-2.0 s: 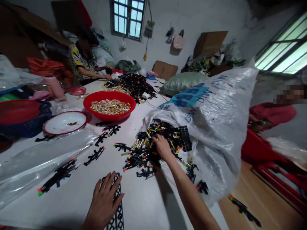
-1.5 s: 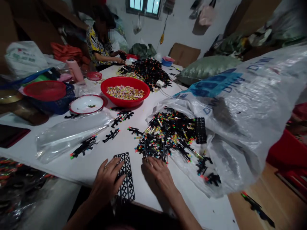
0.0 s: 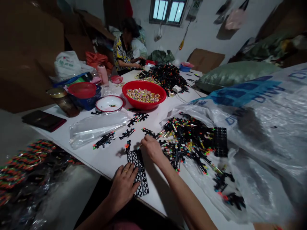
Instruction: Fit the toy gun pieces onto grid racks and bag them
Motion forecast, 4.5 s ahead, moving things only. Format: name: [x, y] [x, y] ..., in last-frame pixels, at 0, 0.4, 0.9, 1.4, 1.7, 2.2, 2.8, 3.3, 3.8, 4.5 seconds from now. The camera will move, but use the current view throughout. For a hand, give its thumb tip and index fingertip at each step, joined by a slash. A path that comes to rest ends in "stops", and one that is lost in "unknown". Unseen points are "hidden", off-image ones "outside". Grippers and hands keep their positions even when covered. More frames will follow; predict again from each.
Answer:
black plastic grid rack: [138, 172] [136, 173] [140, 175] [147, 166] stops
black toy gun: hidden [139, 142] [151, 156] hidden hidden hidden hidden hidden hidden hidden
black toy gun: hidden hidden hidden hidden hidden [141, 137] [139, 163] hidden hidden hidden
black toy gun: hidden hidden hidden hidden hidden hidden hidden hidden [142, 136] [133, 155]
left hand: [138, 181]/[138, 169] [140, 181]/[139, 170] [132, 144]/[134, 145] [139, 141]/[135, 144] [138, 141]/[135, 145] [142, 139]/[136, 146] [142, 139]/[135, 147] [143, 139]/[140, 144] [142, 136]/[137, 143] [142, 134]/[139, 138]
right hand: [145, 145]/[142, 144] [142, 152]/[143, 147] [139, 156]/[139, 155] [129, 159]/[131, 155] [161, 132]/[159, 130] [146, 146]/[145, 145] [131, 162]/[132, 161] [160, 134]/[158, 134] [147, 143]/[148, 141] [131, 163]/[132, 161]

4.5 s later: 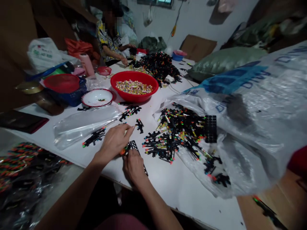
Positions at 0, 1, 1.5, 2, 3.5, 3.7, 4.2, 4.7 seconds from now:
black toy gun: hidden [141, 130] [143, 159] hidden hidden hidden hidden hidden
black toy gun: hidden hidden hidden hidden [158, 143] [149, 161] hidden hidden
left hand: [133, 128]/[131, 131] [125, 136]/[135, 127] [125, 135]/[134, 126] [131, 131]/[132, 124] [134, 130]/[131, 124] [134, 130]/[131, 124] [138, 131]/[134, 125] [121, 159]/[122, 156]
right hand: [125, 158]/[126, 155] [146, 138]/[146, 137] [130, 157]/[130, 155] [155, 135]/[151, 134] [153, 152]/[151, 150] [133, 163]/[132, 160] [133, 163]/[129, 162] [185, 138]/[180, 135]

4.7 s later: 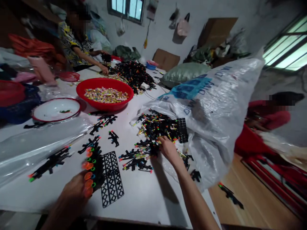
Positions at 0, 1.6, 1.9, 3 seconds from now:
black plastic grid rack: [110, 179] [105, 194] [109, 190] [111, 183]
left hand: [92, 183]/[93, 179] [94, 205]/[92, 195] [100, 199]/[100, 189] [102, 188]/[100, 180]
right hand: [162, 143]/[157, 141] [135, 161]/[129, 160] [135, 151]/[130, 152] [118, 133]/[118, 128]

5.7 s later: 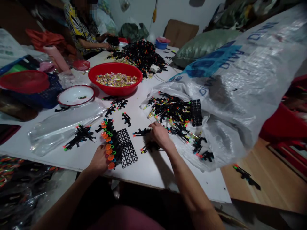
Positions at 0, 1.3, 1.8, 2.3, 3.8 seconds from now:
black toy gun: [151, 147] [146, 148] [132, 132] [137, 134] hidden
black toy gun: hidden hidden hidden [153, 146] [144, 134]
right hand: [150, 135]/[147, 133] [147, 143]/[143, 142] [141, 140]/[138, 140] [127, 136]/[128, 135] [137, 132]/[137, 130]

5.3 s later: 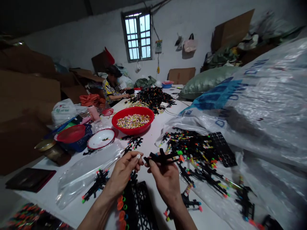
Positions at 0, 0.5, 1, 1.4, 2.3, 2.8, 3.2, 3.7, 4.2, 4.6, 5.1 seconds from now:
black plastic grid rack: [142, 208] [142, 208] [142, 208] [142, 208] [144, 217] [143, 220] [140, 223] [145, 207] [146, 209] [144, 218] [144, 214]
black toy gun: [164, 158] [168, 168] [163, 165] [176, 182] hidden hidden hidden hidden hidden hidden hidden
black toy gun: hidden hidden hidden hidden hidden [152, 182] [143, 190] hidden hidden hidden hidden
small yellow candy tube: hidden hidden hidden [147, 169] [158, 171] stops
left hand: [139, 157]/[141, 155] [145, 166]/[148, 162] [145, 175]/[148, 161] [138, 178]/[140, 154] [136, 168]/[135, 163] [142, 173]/[137, 177] [147, 174]/[138, 179] [140, 172]/[137, 178] [141, 172]/[138, 177] [145, 177]/[140, 180] [144, 175]/[139, 180]
right hand: [147, 160]/[145, 158] [151, 167]/[149, 165] [149, 169]/[149, 171] [151, 178]/[151, 174] [162, 193]/[155, 188] [147, 196]/[150, 192] [139, 195]/[138, 190] [165, 140]/[163, 138] [170, 160]/[169, 157] [164, 158]/[166, 155] [167, 156]/[166, 153]

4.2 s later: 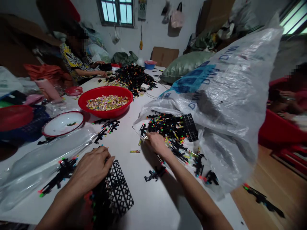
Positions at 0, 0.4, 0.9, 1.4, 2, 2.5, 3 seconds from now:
black plastic grid rack: [118, 188] [113, 199] [113, 195] [112, 193] [113, 190] [113, 194] [109, 199]
black toy gun: hidden hidden [141, 129] [135, 170] hidden hidden hidden
black toy gun: hidden hidden hidden hidden [147, 130] [124, 158] [128, 161]
left hand: [113, 156]/[110, 161] [116, 160]/[112, 163] [116, 158]/[111, 163] [113, 156]/[114, 155] [115, 157]/[113, 150] [115, 157]/[114, 152] [115, 164]/[111, 168]
right hand: [146, 140]/[145, 138] [141, 139]/[143, 136] [143, 137]/[143, 134] [118, 179]/[116, 175] [147, 146]/[145, 144] [137, 168]/[133, 166] [121, 174]/[121, 174]

